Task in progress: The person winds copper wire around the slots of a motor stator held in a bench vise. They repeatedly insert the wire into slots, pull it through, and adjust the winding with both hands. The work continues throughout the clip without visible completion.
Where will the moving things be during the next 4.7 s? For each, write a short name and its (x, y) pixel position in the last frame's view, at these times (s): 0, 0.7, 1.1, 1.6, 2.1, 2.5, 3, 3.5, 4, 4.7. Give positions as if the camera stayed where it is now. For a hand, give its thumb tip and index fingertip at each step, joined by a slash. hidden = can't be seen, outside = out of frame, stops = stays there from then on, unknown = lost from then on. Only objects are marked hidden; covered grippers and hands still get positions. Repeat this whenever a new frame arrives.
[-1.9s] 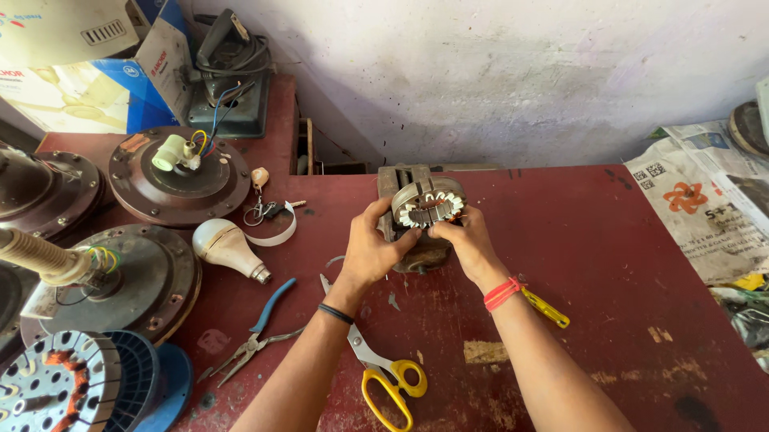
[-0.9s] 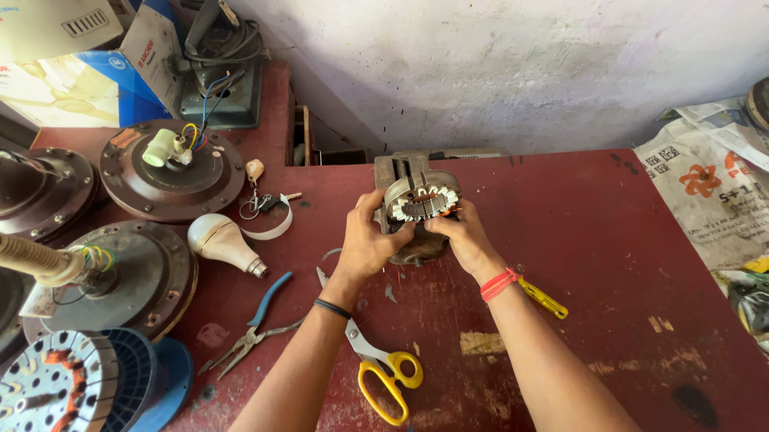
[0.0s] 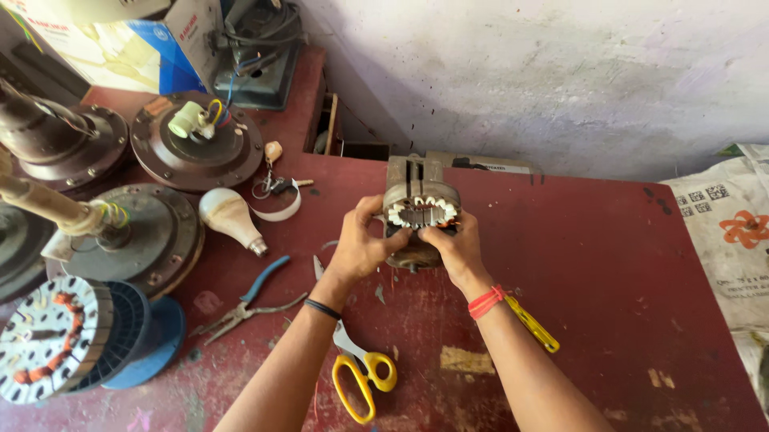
thin copper wire: hidden hidden (391, 250) (389, 276) (377, 290) (387, 256) (381, 284) (383, 274) (394, 267) (391, 249)
left hand: (408, 234)/(402, 202) (408, 234)/(404, 192) (392, 285)/(362, 219) (353, 355)/(346, 315) (356, 302)/(353, 307) (390, 249)/(391, 264) (402, 224)/(407, 237) (405, 232)/(408, 248) (383, 281)/(389, 287) (382, 237)/(388, 255)
right hand: (425, 230)/(424, 215) (424, 233)/(424, 220) (420, 236)/(421, 218) (406, 265)/(405, 247) (389, 262)/(393, 248) (413, 245)/(414, 243) (418, 239)/(426, 228) (417, 255)/(421, 239) (409, 247)/(415, 232) (413, 243)/(428, 230)

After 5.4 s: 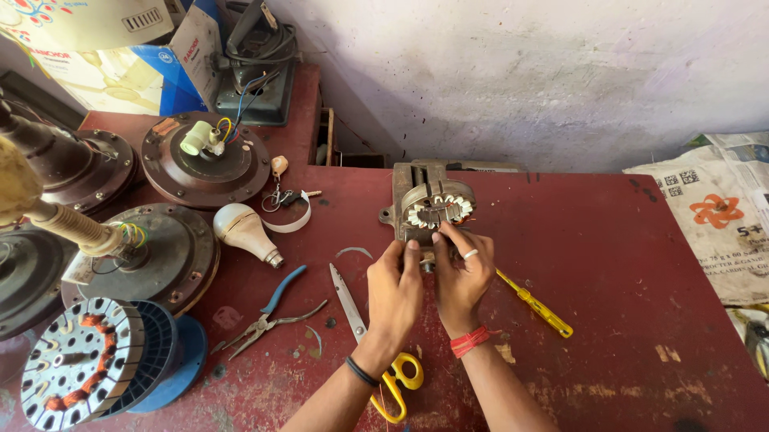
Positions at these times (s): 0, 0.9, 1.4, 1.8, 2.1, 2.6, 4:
thin copper wire: (417, 246) (423, 229) (424, 230) (437, 230) (436, 228) (432, 231) (414, 251)
left hand: (412, 240)/(417, 258) (423, 225)/(428, 251) (425, 226)/(433, 252) (437, 229)/(435, 253) (436, 226)/(431, 253) (432, 230)/(429, 257) (412, 248)/(413, 281)
right hand: (437, 237)/(443, 222) (453, 230)/(462, 193) (448, 223)/(447, 186) (441, 216)/(454, 189) (445, 218)/(453, 191) (446, 226)/(439, 197) (437, 234)/(433, 210)

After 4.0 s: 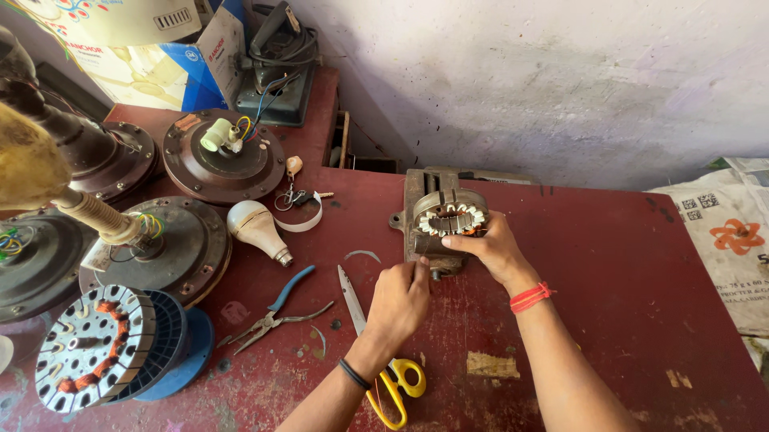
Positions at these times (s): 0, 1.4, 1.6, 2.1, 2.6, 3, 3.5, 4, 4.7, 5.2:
thin copper wire: (424, 258) (415, 282) (414, 284) (407, 290) (370, 324) (370, 324) (370, 324) (411, 305) (485, 365) (497, 312)
left hand: (422, 255)/(421, 289) (414, 281)/(410, 316) (415, 285)/(411, 316) (407, 300)/(396, 320) (446, 239)/(438, 190) (441, 237)/(440, 205) (443, 238)/(434, 207) (442, 243)/(430, 208) (442, 244)/(432, 213) (441, 249)/(430, 204)
right hand: (448, 242)/(444, 218) (450, 243)/(446, 218) (447, 241)/(444, 217) (447, 242)/(443, 220) (452, 247)/(451, 220) (453, 240)/(452, 223) (480, 260)/(494, 251) (410, 298)/(407, 304) (488, 371)/(480, 383) (535, 271)/(503, 279)

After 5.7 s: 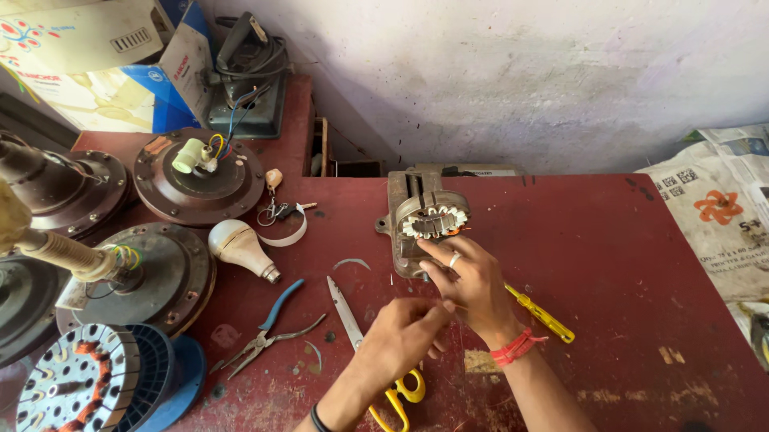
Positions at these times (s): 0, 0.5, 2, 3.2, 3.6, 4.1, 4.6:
thin copper wire: (447, 300) (419, 277) (391, 252) (420, 261) (426, 257) (423, 255) (420, 252)
left hand: (444, 303)/(446, 325) (383, 286)/(413, 291) (359, 251)/(367, 262) (423, 234)/(418, 256) (428, 232)/(427, 259) (423, 237)/(427, 257) (420, 236)/(422, 255)
right hand: (426, 265)/(421, 242) (415, 262)/(408, 248) (421, 252)/(422, 247) (440, 247)/(473, 208) (447, 249)/(432, 210) (438, 240)/(432, 221) (434, 241)/(428, 213)

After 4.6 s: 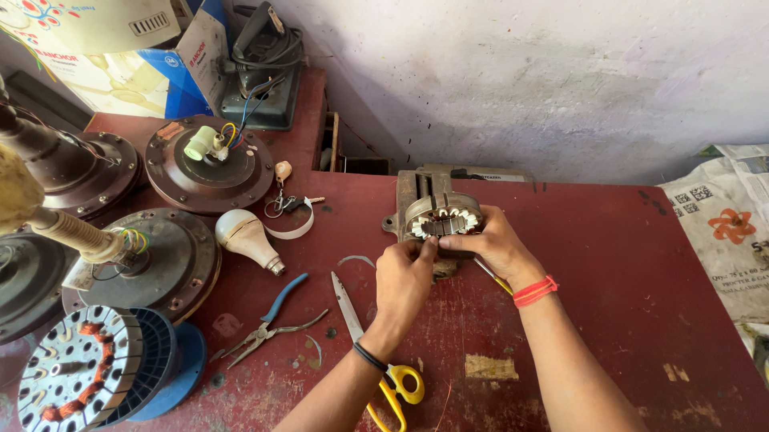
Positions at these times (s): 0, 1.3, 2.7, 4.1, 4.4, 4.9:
thin copper wire: (430, 254) (412, 261) (408, 274) (395, 329) stops
left hand: (431, 238)/(431, 258) (413, 257)/(416, 281) (409, 274)/(410, 293) (432, 241)/(426, 216) stops

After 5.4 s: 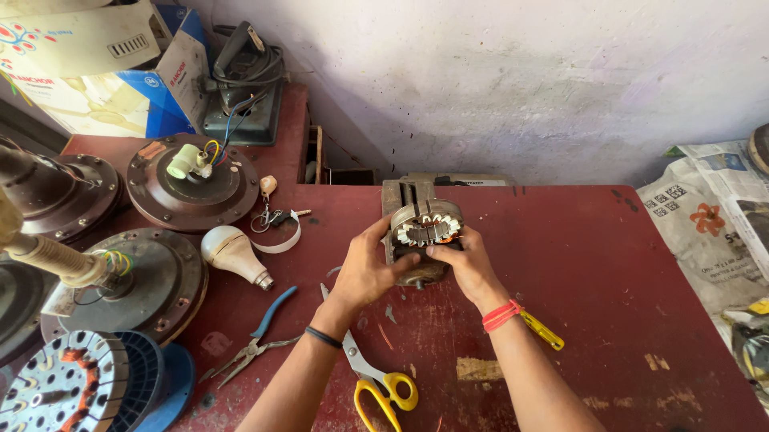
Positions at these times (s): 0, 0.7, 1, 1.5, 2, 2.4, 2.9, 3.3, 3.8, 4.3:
thin copper wire: (386, 337) (398, 336) (386, 335) (386, 280) (409, 281) (407, 262) (400, 282) (403, 275) (392, 304) (413, 274)
left hand: (417, 256)/(402, 208) (392, 412)/(396, 392) (360, 397)/(379, 406) (352, 277)/(370, 293) (416, 304)/(415, 315) (409, 252)/(408, 283) (409, 245)/(414, 269) (416, 248)/(422, 277) (410, 245)/(419, 283) (410, 250)/(404, 274)
right hand: (430, 250)/(427, 229) (407, 280)/(407, 259) (406, 277)/(405, 265) (407, 271)/(407, 263) (408, 278)/(415, 264) (421, 258)/(426, 259) (427, 248)/(433, 248) (430, 246)/(437, 247) (428, 249)/(438, 247) (423, 287)/(422, 278)

